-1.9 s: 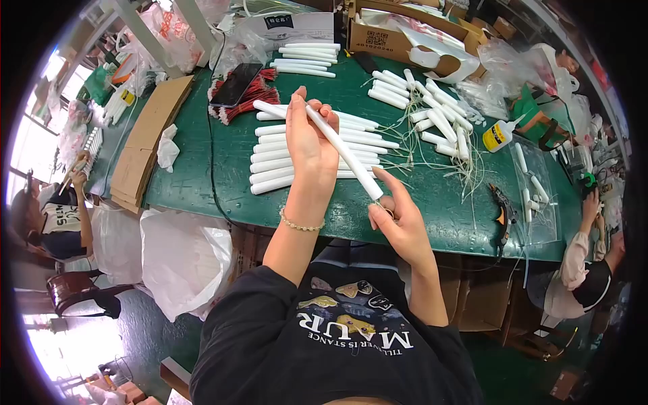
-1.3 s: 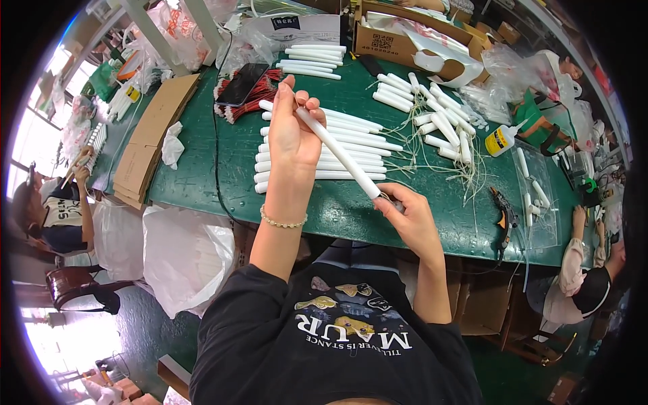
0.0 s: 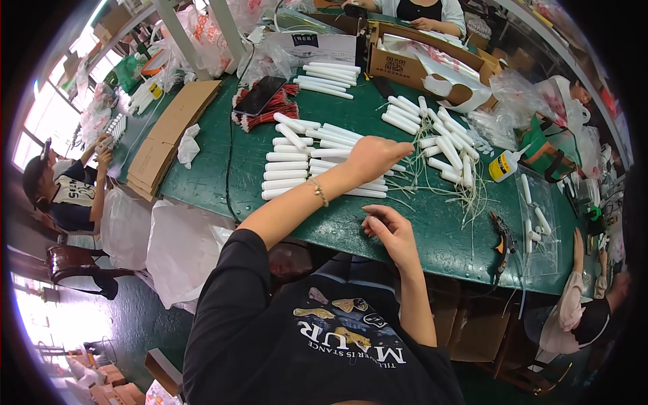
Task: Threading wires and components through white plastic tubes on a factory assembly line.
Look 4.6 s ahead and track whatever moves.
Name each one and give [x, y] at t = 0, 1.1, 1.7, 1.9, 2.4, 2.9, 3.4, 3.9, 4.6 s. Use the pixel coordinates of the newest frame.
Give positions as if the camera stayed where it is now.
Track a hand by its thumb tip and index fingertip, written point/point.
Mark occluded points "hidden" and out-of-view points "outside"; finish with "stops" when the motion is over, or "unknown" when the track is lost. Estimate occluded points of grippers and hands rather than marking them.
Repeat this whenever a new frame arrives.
long white tapered tube: [339, 154] [344, 147] [341, 142] [340, 145] [341, 149] [356, 146] stops
short white tube with wires: [291, 137] [298, 136] [302, 134] [302, 140] [303, 145] hidden hidden hidden hidden
short white tube with wires: [422, 105] [422, 105] [422, 105] [422, 105] [422, 105] [422, 103] [423, 79] [472, 80] [518, 80]
left hand: [406, 154]/[406, 149] [285, 133]/[304, 117] [295, 139]/[307, 123] [301, 144]/[310, 126] [297, 145]/[308, 136] [292, 150]/[301, 141] [310, 152]/[318, 134] [338, 183]/[351, 168] [356, 189]/[371, 177]
right hand: [371, 220]/[365, 211] [367, 153]/[368, 139] [362, 150]/[362, 139] [362, 150]/[361, 139] [364, 153]/[364, 143] [422, 110]/[432, 111] [431, 96]/[438, 94] [468, 102]/[471, 100] [506, 97]/[501, 95]

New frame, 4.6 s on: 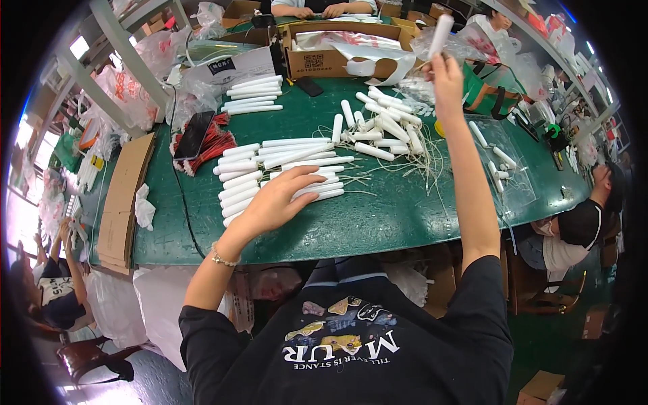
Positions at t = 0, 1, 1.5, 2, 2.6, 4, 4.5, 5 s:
short white tube with wires: [440, 36] [415, 215] [386, 236] [382, 218] [384, 232] [390, 247] [384, 239] [384, 236]
left hand: [313, 197]/[323, 180] [375, 187]/[381, 191] [378, 211]/[381, 210] [367, 201]/[372, 202] [356, 198]/[361, 200] [303, 133]/[320, 141] [318, 122]/[322, 140] [271, 112]/[272, 106]
right hand: [433, 57]/[426, 56] [409, 220]/[396, 222] [381, 224]/[382, 199] [378, 220]/[381, 205] [382, 215]/[376, 211] [386, 201]/[382, 204] [377, 197]/[369, 199] [381, 191]/[372, 194]

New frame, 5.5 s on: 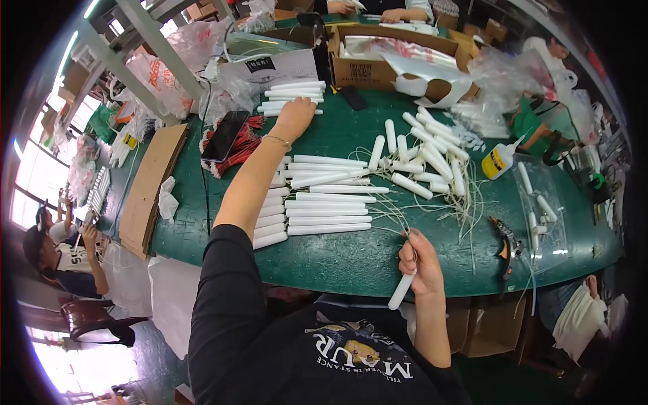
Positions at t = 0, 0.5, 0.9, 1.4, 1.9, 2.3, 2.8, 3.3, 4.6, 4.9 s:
short white tube with wires: [402, 289] [404, 297] [390, 336] [381, 341] [377, 345] [376, 343] [371, 318] [367, 312] [357, 315] [356, 316]
long white tapered tube: [291, 112] [280, 151] [277, 211] [276, 213] [276, 212] [277, 213] [291, 210] [308, 216] [289, 216] [289, 218]
left hand: [306, 111]/[310, 106] [263, 130]/[248, 109] [248, 199]/[245, 187] [247, 203]/[247, 192] [245, 203]/[245, 193] [247, 204]/[246, 193] [260, 197]/[258, 184] [275, 191]/[287, 178] [240, 181]/[263, 167] [242, 183]/[262, 166]
right hand: [413, 234]/[403, 232] [425, 239]/[416, 235] [427, 275]/[413, 269] [418, 280]/[405, 274] [421, 284]/[408, 279] [418, 281]/[407, 277] [371, 261]/[361, 260] [365, 258]/[354, 258] [348, 258]/[337, 261] [347, 258]/[337, 261]

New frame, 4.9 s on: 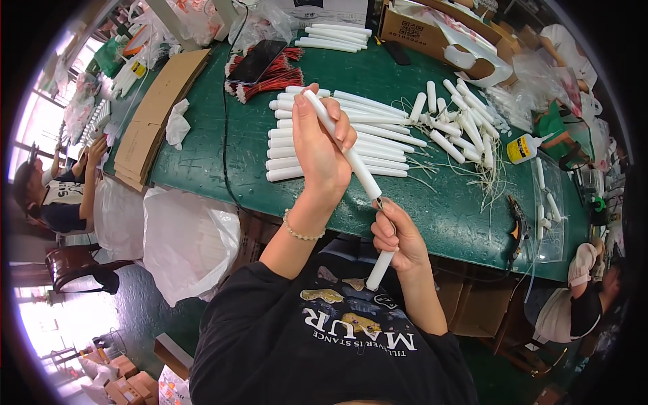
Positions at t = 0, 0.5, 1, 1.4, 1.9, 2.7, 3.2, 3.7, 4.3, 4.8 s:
short white tube with wires: [381, 268] [379, 259] [374, 240] [266, 115] [297, 116] [294, 121] stops
long white tapered tube: [343, 145] [345, 149] [324, 143] [257, 85] [355, 133] [358, 135] stops
short white tube with wires: [417, 106] [417, 106] [417, 106] [417, 106] [417, 106] [417, 106] [433, 99] [466, 100] [479, 174] [473, 204]
left hand: [295, 98]/[320, 86] [300, 98]/[317, 90] [270, 50]/[289, 41] unknown
right hand: [386, 202]/[375, 205] [384, 202]/[374, 199] [367, 206]/[358, 183] [409, 137]/[412, 123] [424, 127]/[419, 115] [423, 125]/[422, 115] [449, 95]/[447, 93] [500, 83]/[491, 76] [481, 130]/[465, 127] [472, 177]/[461, 159]

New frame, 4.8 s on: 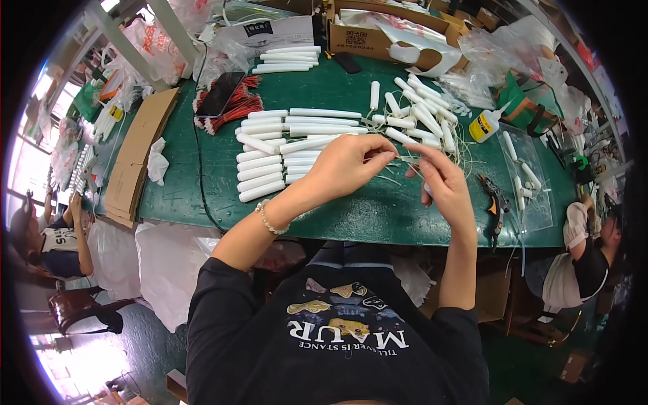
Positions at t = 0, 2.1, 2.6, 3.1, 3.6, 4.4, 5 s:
short white tube with wires: [429, 186] [425, 230] [424, 243] [403, 278] [397, 270] [391, 268] [397, 265]
long white tapered tube: [280, 70] [280, 73] [288, 117] [296, 178] [297, 182] [302, 184] [284, 176]
left hand: [389, 156]/[390, 154] [289, 69]/[292, 65] [271, 98]/[246, 81] [264, 167]/[261, 162] [266, 170]/[263, 165] [271, 172]/[271, 168] [251, 164]/[244, 155]
right hand: [424, 162]/[411, 148] [443, 193]/[436, 198] [454, 200]/[446, 208] [448, 230]/[437, 243] [442, 218]/[432, 231] [435, 218]/[424, 229] [392, 231]/[388, 239]

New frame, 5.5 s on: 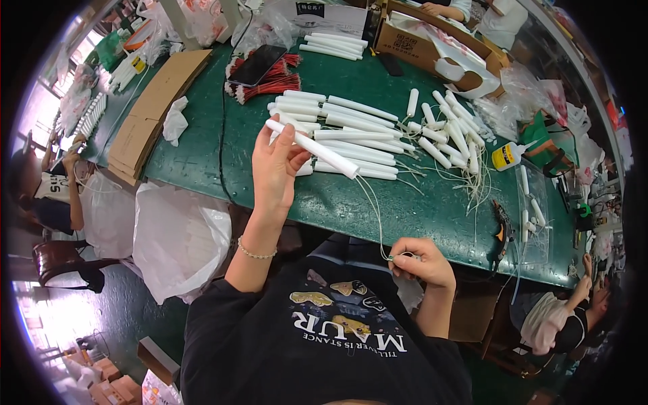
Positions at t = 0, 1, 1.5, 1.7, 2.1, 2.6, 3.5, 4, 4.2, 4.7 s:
short white tube with wires: [409, 259] [394, 262] [393, 262] [391, 261] [389, 261] [385, 260] [382, 260] [386, 259] [389, 258] [384, 263]
long white tapered tube: [314, 148] [318, 147] [328, 151] [330, 151] [331, 153] [336, 156] [346, 147] [353, 146] [358, 139] [359, 151]
left hand: [286, 127]/[283, 116] [289, 123]/[297, 104] [291, 117]/[312, 105] [293, 116]/[314, 104] [291, 115]/[314, 104] [292, 115]/[314, 102] [298, 103]/[321, 91] [303, 98]/[327, 84] [306, 88]/[329, 78] [303, 97]/[330, 86]
right hand: [396, 258]/[394, 263] [388, 226]/[384, 241] [390, 223]/[385, 238] [390, 222]/[384, 237] [389, 221]/[383, 235] [389, 214]/[384, 228] [389, 208]/[380, 222] [396, 207]/[386, 221] [402, 203]/[392, 220] [399, 202]/[393, 218]

